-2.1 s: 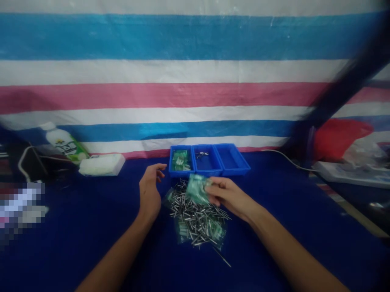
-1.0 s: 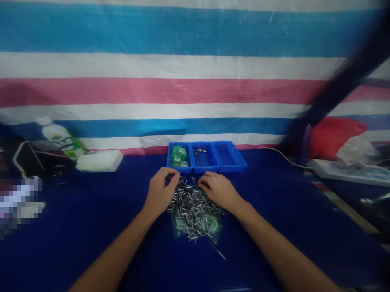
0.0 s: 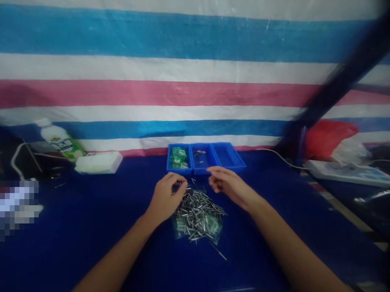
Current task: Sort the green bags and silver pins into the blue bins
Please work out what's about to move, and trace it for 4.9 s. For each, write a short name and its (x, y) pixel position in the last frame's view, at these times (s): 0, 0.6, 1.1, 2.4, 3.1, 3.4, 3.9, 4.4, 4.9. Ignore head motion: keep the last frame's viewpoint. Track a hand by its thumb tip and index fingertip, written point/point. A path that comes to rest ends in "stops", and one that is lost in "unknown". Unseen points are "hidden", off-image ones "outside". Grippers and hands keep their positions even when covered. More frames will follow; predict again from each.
silver pin: hidden hidden hidden hidden hidden (201, 183) (218, 169) (221, 171) (228, 172)
right hand: (211, 173)/(207, 172) (207, 186)/(200, 184) unknown

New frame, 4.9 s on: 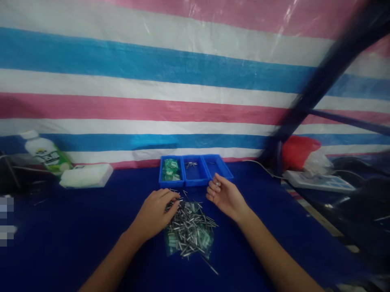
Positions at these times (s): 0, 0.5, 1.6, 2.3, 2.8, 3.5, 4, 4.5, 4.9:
small green plastic bag: hidden hidden hidden hidden hidden hidden (186, 208) (188, 198) (183, 200)
silver pin: hidden hidden (190, 206) (190, 199) (200, 178) hidden hidden hidden hidden
left hand: (177, 200)/(181, 199) (176, 201)/(179, 199) (189, 211)/(187, 211) (186, 203)/(187, 210) (165, 189)/(175, 195) (169, 199)/(175, 197) (173, 198)/(177, 197) (185, 206)/(184, 188) (185, 202)/(185, 201)
right hand: (214, 173)/(220, 185) (202, 193)/(205, 196) (193, 204)/(194, 201) (194, 196)/(191, 192) (207, 177)/(206, 184) (195, 203)/(192, 202) (195, 200)/(195, 203) (196, 192)/(195, 192) (188, 203)/(189, 195)

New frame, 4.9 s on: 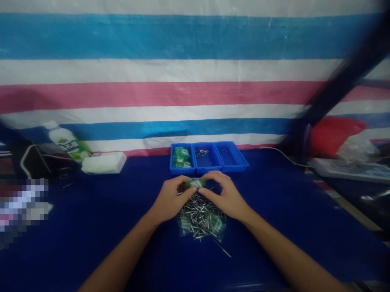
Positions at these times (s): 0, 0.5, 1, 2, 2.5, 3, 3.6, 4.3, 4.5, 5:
small green plastic bag: (194, 186) (194, 184) (193, 183) (199, 184) (197, 183) (199, 184) (197, 188) (197, 193) stops
left hand: (196, 188)/(196, 187) (197, 190)/(200, 188) (199, 194)/(197, 196) (198, 187)/(198, 184) (197, 185)/(197, 190) (200, 188)/(196, 195) (199, 191)/(198, 190) (197, 195)/(196, 194) (197, 194)/(197, 193) (198, 193)/(196, 191)
right hand: (200, 188)/(201, 181) (200, 188)/(200, 190) (201, 189)/(202, 188) (198, 190)/(202, 194) (200, 187)/(201, 188) (200, 189)/(201, 190) (200, 193)/(202, 196) (200, 197)/(202, 200) stops

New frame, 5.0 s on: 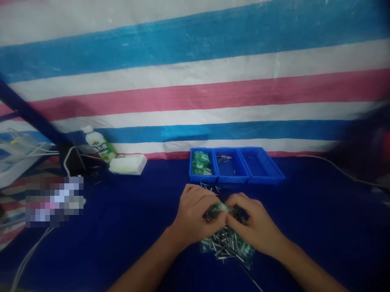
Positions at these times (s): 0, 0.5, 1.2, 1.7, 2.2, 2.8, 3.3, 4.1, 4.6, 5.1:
small green plastic bag: (219, 209) (218, 202) (219, 206) (215, 201) (216, 200) (216, 198) (218, 200) (221, 200) (222, 205) (222, 199)
left hand: (222, 208)/(220, 205) (218, 202)/(218, 200) (218, 206)/(220, 203) (221, 205)/(220, 202) (224, 206)/(219, 205) (220, 204)/(218, 203) (223, 208)/(213, 210) (220, 208)/(215, 209) (224, 215)/(216, 213) (220, 207)/(216, 208)
right hand: (225, 211)/(227, 215) (225, 204)/(221, 201) (221, 211)/(220, 208) (225, 204)/(220, 203) (220, 206)/(219, 202) (222, 204)/(222, 200) (222, 206)/(222, 209) (221, 209)/(220, 208) (221, 212)/(218, 205) (224, 209)/(223, 200)

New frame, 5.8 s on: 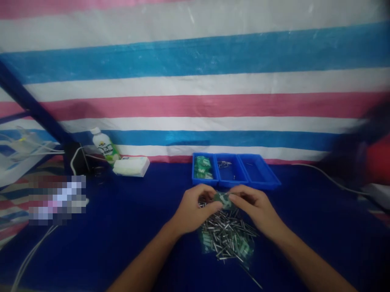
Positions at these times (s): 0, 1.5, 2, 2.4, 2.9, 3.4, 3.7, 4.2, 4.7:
small green plastic bag: (223, 200) (203, 168) stops
silver pin: hidden hidden hidden hidden (219, 200) (219, 201) (218, 198) (219, 195) (243, 189)
left hand: (218, 201)/(215, 196) (199, 184)/(203, 186) (205, 190)/(208, 193) (212, 198)/(217, 194) (215, 200)/(218, 197) (214, 202)/(218, 201) (209, 197)/(212, 198) (209, 197)/(212, 200) (206, 197)/(212, 197)
right hand: (228, 194)/(226, 197) (226, 201)/(226, 202) (235, 205)/(233, 205) (232, 203)/(230, 203) (228, 203)/(225, 203) (229, 201)/(226, 204) (228, 198)/(223, 199) (227, 192)/(223, 192) (248, 176)/(253, 190)

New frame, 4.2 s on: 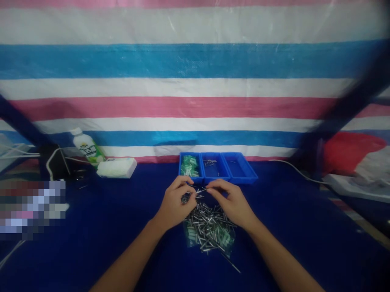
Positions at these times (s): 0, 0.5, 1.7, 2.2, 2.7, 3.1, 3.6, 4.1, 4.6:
silver pin: (202, 191) (223, 184) hidden hidden hidden hidden hidden hidden hidden
silver pin: hidden hidden (209, 203) (207, 201) (206, 198) (221, 184) (234, 170) hidden hidden
left hand: (192, 194)/(196, 196) (190, 194)/(195, 193) (206, 209)/(210, 208) (205, 203)/(208, 205) (203, 201)/(204, 202) (199, 197)/(202, 191) (201, 198)/(204, 196) (184, 191)/(189, 188) (189, 192)/(192, 190)
right hand: (208, 188)/(206, 188) (227, 172)/(232, 185) (210, 200)/(205, 191) (208, 200)/(203, 189) (207, 194)/(208, 200) (224, 183)/(222, 184) (237, 169)/(235, 172) (206, 195)/(200, 194) (208, 196)/(206, 199)

